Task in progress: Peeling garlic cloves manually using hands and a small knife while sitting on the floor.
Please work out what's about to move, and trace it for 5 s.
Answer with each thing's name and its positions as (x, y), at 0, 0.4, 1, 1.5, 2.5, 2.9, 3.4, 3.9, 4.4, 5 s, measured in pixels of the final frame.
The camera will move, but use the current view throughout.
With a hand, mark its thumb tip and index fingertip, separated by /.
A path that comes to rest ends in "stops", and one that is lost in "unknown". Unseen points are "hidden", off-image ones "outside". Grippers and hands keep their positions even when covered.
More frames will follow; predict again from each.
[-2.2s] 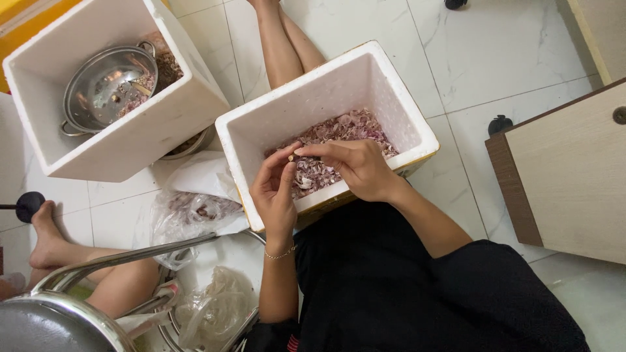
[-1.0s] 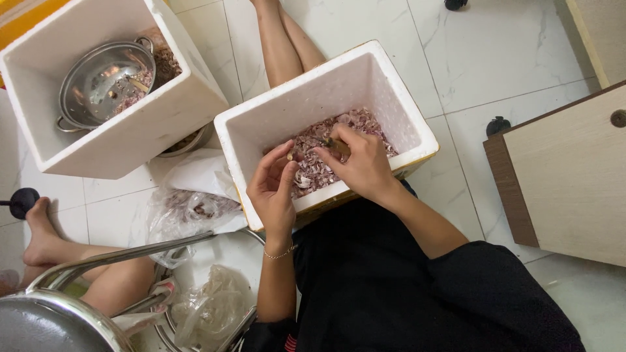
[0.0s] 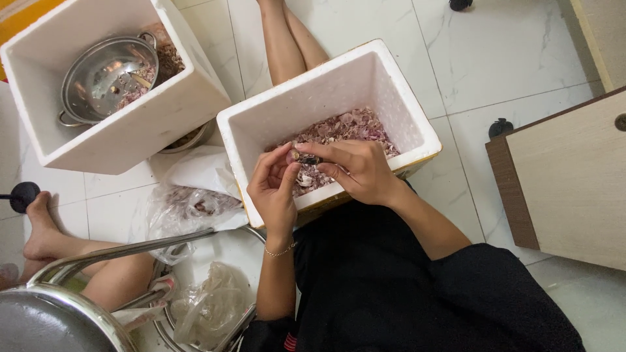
small wooden-handled knife: (315, 160) (312, 160) (313, 156) (314, 156) (313, 152) (321, 152) (331, 153) (322, 142) (323, 156) (332, 135)
left hand: (300, 162)/(286, 144) (300, 161)/(287, 145) (303, 159)/(288, 144) (307, 160)/(291, 146) (311, 162)/(298, 149) (310, 158)/(299, 145) (310, 158)/(299, 144) (311, 162)/(298, 148) (303, 166)/(294, 151) (287, 159)/(282, 145)
right hand: (317, 165)/(299, 145) (315, 163)/(293, 147) (315, 159)/(294, 146) (314, 159)/(295, 147) (320, 151)/(307, 147) (323, 153)/(308, 153) (325, 153)/(307, 151) (320, 158)/(317, 133) (323, 165)/(333, 159) (322, 145)/(325, 122)

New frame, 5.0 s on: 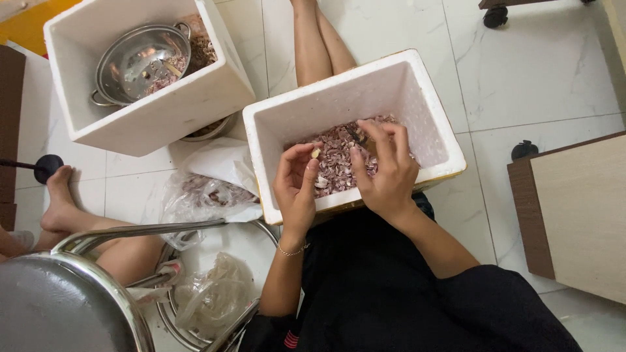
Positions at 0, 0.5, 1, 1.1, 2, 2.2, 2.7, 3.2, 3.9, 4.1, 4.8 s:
small wooden-handled knife: (364, 139) (337, 160) (333, 168) (334, 168) hidden hidden hidden hidden hidden hidden (331, 164)
right hand: (353, 148)/(359, 125) (340, 168)/(333, 146) (337, 175)/(330, 149) (337, 175)/(330, 150) (343, 171)/(323, 155) (345, 168)/(323, 154) (346, 163)/(323, 150) (350, 162)/(329, 149) (343, 170)/(321, 156) stops

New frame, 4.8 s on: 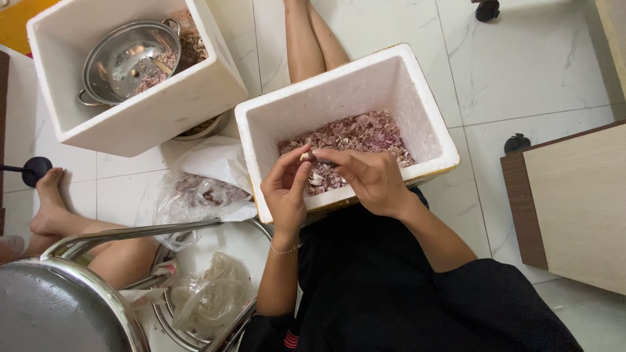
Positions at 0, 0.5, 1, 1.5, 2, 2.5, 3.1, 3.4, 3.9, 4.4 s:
right hand: (335, 167)/(313, 150) (337, 163)/(314, 149) (338, 161)/(317, 147) (342, 156)/(321, 140) (336, 163)/(318, 141) (334, 165)/(314, 144) (336, 162)/(313, 147) (339, 160)/(316, 147) (335, 165)/(314, 147) (335, 165)/(312, 151)

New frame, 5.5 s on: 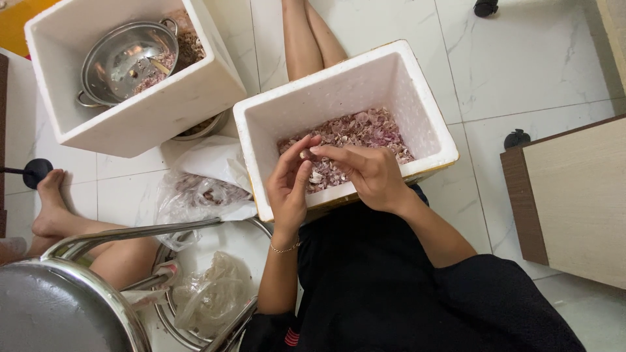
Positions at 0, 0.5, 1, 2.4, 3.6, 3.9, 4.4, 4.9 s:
small wooden-handled knife: hidden (326, 161) hidden hidden (375, 132) (395, 125) (407, 120) (408, 119)
purple-skinned garlic clove: (305, 154) (305, 156) (307, 157) (310, 158) (329, 165) (364, 184) (415, 186) hidden
white foam box of garlic peels: (345, 130) (345, 130) (345, 130) (345, 130) (352, 134) (353, 137) (357, 144) (364, 142)
left hand: (310, 161)/(308, 136) (314, 163)/(308, 136) (312, 164)/(305, 137) (316, 164)/(305, 136) (341, 172)/(336, 151) (377, 189)/(372, 168) (421, 192)/(425, 173) (421, 179)/(423, 164)
right hand: (335, 159)/(312, 148) (333, 165)/(312, 151) (334, 165)/(312, 153) (338, 161)/(318, 149) (358, 139)/(380, 158) (383, 135)/(388, 148) (399, 131)/(399, 143) (402, 131)/(400, 140)

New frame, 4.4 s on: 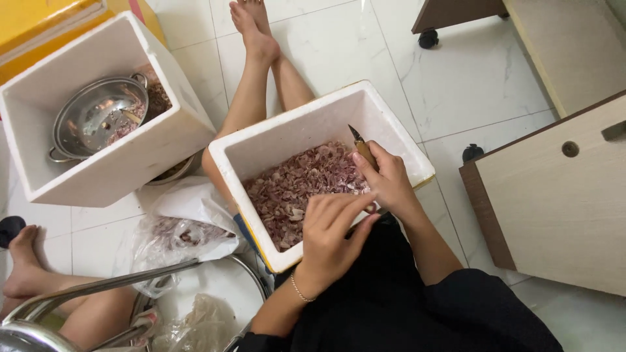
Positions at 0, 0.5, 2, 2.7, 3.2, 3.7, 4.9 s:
small wooden-handled knife: (361, 146) (363, 144) (345, 161) (339, 166) (329, 184) (327, 184) (319, 185)
purple-skinned garlic clove: (371, 207) hidden (304, 193) (291, 187) (303, 180) (314, 180) (303, 181)
white foam box of garlic peels: (319, 172) (326, 169) (310, 167) (306, 167) stops
left hand: (377, 212)/(376, 195) (379, 199)/(377, 185) (312, 195)/(307, 179) (289, 192)/(289, 174) (295, 181)/(304, 165) (312, 186)/(310, 171) (301, 187)/(299, 170)
right hand: (355, 156)/(357, 167) (359, 156)/(359, 164) (341, 173)/(330, 170) (334, 175)/(330, 168) (335, 189)/(327, 166) (329, 190)/(317, 174) (324, 190)/(315, 178)

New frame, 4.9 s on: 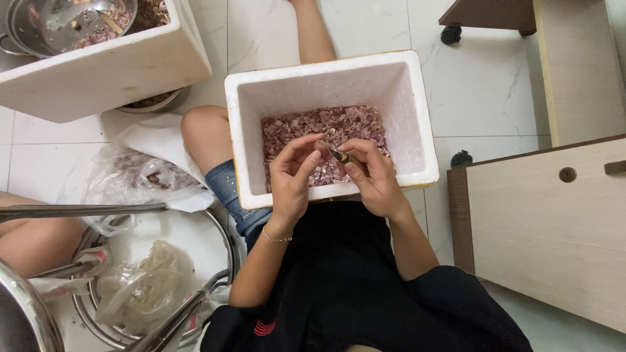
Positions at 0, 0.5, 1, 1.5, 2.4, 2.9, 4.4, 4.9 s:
purple-skinned garlic clove: (322, 147) (320, 146) (318, 145) (317, 143) (318, 144) (318, 143) (317, 147) (307, 142)
left hand: (320, 152)/(320, 134) (318, 153)/(317, 135) (317, 154)/(314, 137) (318, 153)/(313, 136) (317, 152)/(317, 134) (317, 152)/(314, 131) (319, 156)/(318, 136) (308, 150)/(305, 130)

